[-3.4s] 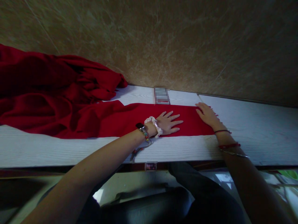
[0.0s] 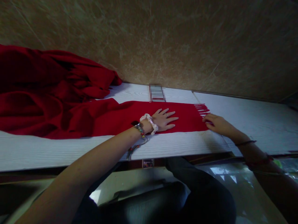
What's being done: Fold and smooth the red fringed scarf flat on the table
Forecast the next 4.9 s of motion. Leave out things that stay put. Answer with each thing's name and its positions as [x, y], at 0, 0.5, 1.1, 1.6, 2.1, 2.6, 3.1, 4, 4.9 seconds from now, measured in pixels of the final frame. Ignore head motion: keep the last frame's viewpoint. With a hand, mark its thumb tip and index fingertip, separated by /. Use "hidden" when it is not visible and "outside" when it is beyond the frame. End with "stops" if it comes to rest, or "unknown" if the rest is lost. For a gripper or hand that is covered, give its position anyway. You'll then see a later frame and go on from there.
right hand: [208, 124]/[203, 124] [207, 123]/[207, 122] [212, 124]/[207, 125] [209, 123]/[204, 121] [211, 125]/[204, 125] [211, 124]/[206, 125] [209, 123]/[205, 122] [226, 127]/[222, 128] [219, 129]/[215, 130]

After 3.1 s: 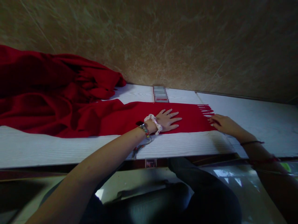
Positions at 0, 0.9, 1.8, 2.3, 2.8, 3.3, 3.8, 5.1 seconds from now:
right hand: [213, 122]/[208, 122] [230, 126]/[226, 127] [223, 129]/[219, 130] [220, 129]/[213, 128] [211, 120]/[204, 117] [217, 116]/[217, 110] [192, 115]/[190, 109] [187, 108]/[186, 104]

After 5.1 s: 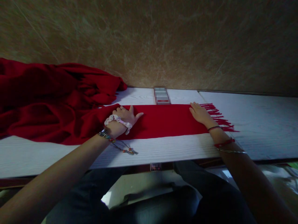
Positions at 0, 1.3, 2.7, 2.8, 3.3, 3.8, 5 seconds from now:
left hand: [143, 112]/[130, 109] [154, 122]/[150, 110] [153, 121]/[151, 111] unknown
right hand: [190, 109]/[189, 104] [163, 126]/[161, 112] [189, 117]/[189, 111] [189, 117]/[189, 111] [170, 113]/[169, 105] [187, 117]/[188, 109] [174, 124]/[172, 113]

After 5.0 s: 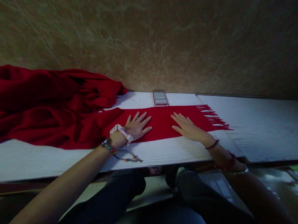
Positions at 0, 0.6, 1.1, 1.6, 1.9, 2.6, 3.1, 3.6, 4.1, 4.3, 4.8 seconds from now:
left hand: [150, 127]/[150, 117] [155, 130]/[155, 117] [156, 134]/[160, 126] [152, 134]/[163, 128] [159, 133]/[160, 132] [161, 135]/[161, 135] [165, 139]/[162, 137] [160, 145]/[166, 141] [162, 142]/[166, 140] [174, 140]/[175, 135] [178, 143]/[185, 137]
right hand: [173, 126]/[171, 116] [175, 124]/[174, 113] [177, 134]/[172, 120] [182, 131]/[170, 127] [183, 131]/[181, 131] [182, 134]/[181, 135] [183, 134]/[181, 137] [195, 134]/[189, 137] [203, 133]/[200, 137] [195, 135]/[189, 133] [193, 133]/[191, 137]

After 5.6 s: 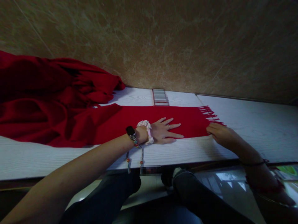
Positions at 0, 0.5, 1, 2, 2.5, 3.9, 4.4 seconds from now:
left hand: [174, 142]/[183, 137] [171, 130]/[175, 120] [171, 127]/[164, 113] [163, 121]/[155, 110] [162, 120]/[155, 110] [169, 130]/[174, 124] [169, 130]/[174, 124]
right hand: [213, 132]/[207, 135] [181, 128]/[177, 117] [201, 115]/[201, 106] [194, 115]/[194, 107] [206, 120]/[203, 114] [209, 128]/[208, 117] [212, 129]/[209, 114]

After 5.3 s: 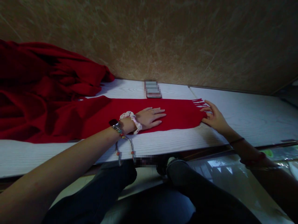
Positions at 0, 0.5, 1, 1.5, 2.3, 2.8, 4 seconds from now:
left hand: [160, 122]/[165, 115] [194, 115]/[193, 109] [190, 104]/[189, 108] [191, 106]/[188, 111] [193, 103]/[190, 109] [198, 125]/[200, 122] [190, 117]/[189, 111]
right hand: [199, 119]/[204, 101] [201, 104]/[199, 100] [190, 112]/[190, 102] [203, 106]/[199, 103] [206, 111]/[201, 103] [227, 114]/[217, 111] [214, 113]/[213, 111]

